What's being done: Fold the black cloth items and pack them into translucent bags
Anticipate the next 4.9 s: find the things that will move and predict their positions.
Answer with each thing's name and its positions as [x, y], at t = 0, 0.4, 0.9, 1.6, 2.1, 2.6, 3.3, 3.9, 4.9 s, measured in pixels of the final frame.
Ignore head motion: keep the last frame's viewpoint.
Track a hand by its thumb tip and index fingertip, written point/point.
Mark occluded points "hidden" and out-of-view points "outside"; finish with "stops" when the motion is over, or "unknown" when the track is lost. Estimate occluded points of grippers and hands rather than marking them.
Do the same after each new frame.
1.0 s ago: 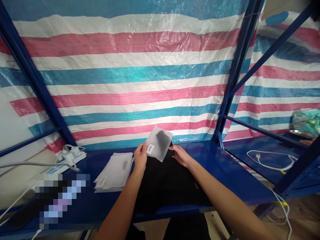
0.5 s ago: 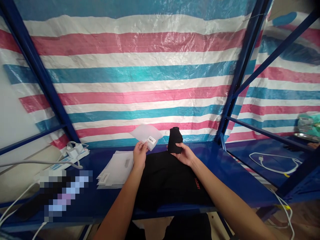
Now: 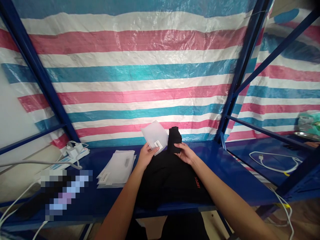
translucent bag: [155, 137] [152, 144] [147, 137] [156, 145] [157, 145] [160, 145] [159, 146] [156, 146] [153, 147]
black cloth item: [174, 139] [173, 144] [167, 148] [166, 152] [166, 152] [166, 154] [165, 154] stops
left hand: [158, 147]/[155, 141] [147, 140]/[147, 139] [140, 140]/[135, 135] [157, 151]/[155, 142] [151, 144]/[153, 143] [160, 151]/[164, 148] [156, 149]/[160, 149] [160, 151]/[163, 151] [160, 151]/[164, 151]
right hand: [175, 145]/[174, 142] [174, 151]/[173, 145] [173, 154]/[168, 144] [175, 155]/[164, 145] [175, 155]/[165, 145] [177, 158]/[162, 147] [177, 159]/[162, 149] stops

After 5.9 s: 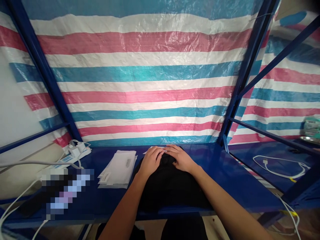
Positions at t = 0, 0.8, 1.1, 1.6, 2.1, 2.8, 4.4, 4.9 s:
translucent bag: [155, 149] [161, 146] [158, 142] [120, 166] [119, 167] [119, 167] hidden hidden
black cloth item: [168, 158] [170, 150] [171, 150] [170, 143] [172, 143] [170, 146] hidden hidden
left hand: [162, 153]/[165, 152] [154, 149]/[157, 146] [155, 151]/[163, 147] [122, 184]/[128, 172] [175, 144]/[172, 139] [161, 146]/[160, 141] [145, 184]/[148, 177] [120, 163]/[110, 154]
right hand: [177, 162]/[162, 152] [180, 154]/[171, 146] [179, 154]/[171, 144] [172, 151]/[176, 137] [170, 154]/[171, 145] unknown

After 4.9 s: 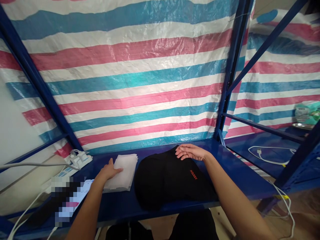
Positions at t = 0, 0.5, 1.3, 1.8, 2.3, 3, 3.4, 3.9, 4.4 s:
stack of translucent bags: [122, 173] [122, 170] [170, 146] [168, 147] [167, 157] [170, 161] [170, 158] [164, 149] [152, 152]
left hand: [122, 168]/[111, 161] [124, 165]/[120, 164] [165, 148]/[161, 142] [160, 149]/[158, 144] [156, 147]/[146, 141] [163, 153]/[161, 145] [167, 157]/[165, 146] [164, 153]/[157, 143] [146, 162]/[141, 152]
right hand: [180, 149]/[176, 151] [178, 150]/[175, 152] [174, 145]/[172, 139] [174, 143]/[173, 140] [170, 150]/[169, 147] [171, 150]/[169, 141] [171, 150]/[171, 139] [172, 148]/[170, 140] [172, 145]/[169, 142]

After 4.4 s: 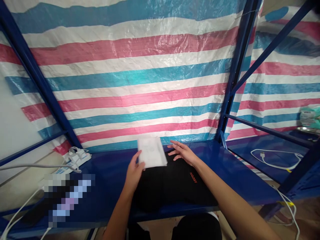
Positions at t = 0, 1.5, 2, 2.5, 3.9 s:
stack of translucent bags: [151, 151] [112, 174] stops
pile of black cloth items: [169, 182] [157, 150] stops
left hand: [145, 162]/[141, 152] [127, 178]/[131, 170] [143, 161]/[148, 154] [143, 157]/[147, 153] unknown
right hand: [173, 145]/[169, 142] [156, 162]/[151, 156] [176, 163]/[171, 156] [177, 154]/[176, 154] [178, 154]/[178, 155]

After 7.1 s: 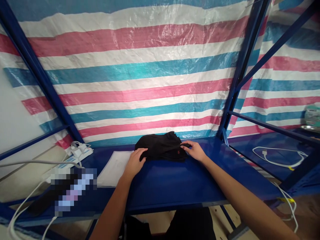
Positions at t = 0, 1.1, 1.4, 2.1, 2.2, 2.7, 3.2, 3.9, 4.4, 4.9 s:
black cloth item: [161, 147] [168, 174] [167, 177] [165, 187] [164, 187] [153, 197] [165, 196] [161, 152] [165, 170] [162, 168]
left hand: [145, 157]/[149, 150] [152, 165]/[153, 164] [153, 171]/[150, 171] [139, 213]/[149, 199] [136, 212]/[142, 202] [135, 191]/[135, 182] [176, 178]/[175, 174] [158, 160]/[156, 157] [162, 179]/[163, 175] [159, 166]/[158, 163]
right hand: [182, 147]/[181, 145] [186, 157]/[188, 158] [185, 159]/[187, 155] [178, 155]/[180, 152] [177, 155]/[178, 153] [168, 182]/[167, 168] [170, 158]/[169, 160] [171, 160]/[171, 144] [169, 183]/[164, 169] [166, 168]/[163, 160]

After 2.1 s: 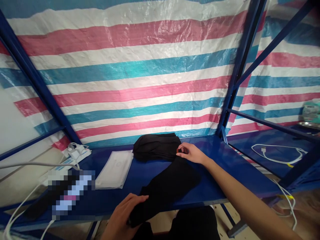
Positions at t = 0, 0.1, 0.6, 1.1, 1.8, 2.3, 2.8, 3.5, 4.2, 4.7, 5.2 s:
black cloth item: [164, 187] [163, 187] [152, 199] [164, 196] [160, 152] [164, 169] [161, 167] [163, 170] [161, 171] [160, 180] [163, 173]
left hand: [139, 215]/[148, 200] [135, 214]/[140, 203] [133, 193]/[133, 184] [175, 178]/[174, 173] [156, 160]/[154, 157] [161, 179]/[162, 175] [157, 166]/[156, 163] [159, 176]/[160, 169] [158, 168]/[162, 166] [138, 160]/[142, 155] [125, 153]/[130, 151]
right hand: [177, 155]/[178, 151] [175, 155]/[177, 152] [167, 182]/[166, 168] [169, 158]/[168, 160] [170, 160]/[170, 143] [168, 183]/[163, 169] [165, 168]/[162, 160] [165, 174]/[164, 166] [161, 175]/[155, 162] [159, 183]/[154, 172] [163, 173]/[158, 167]

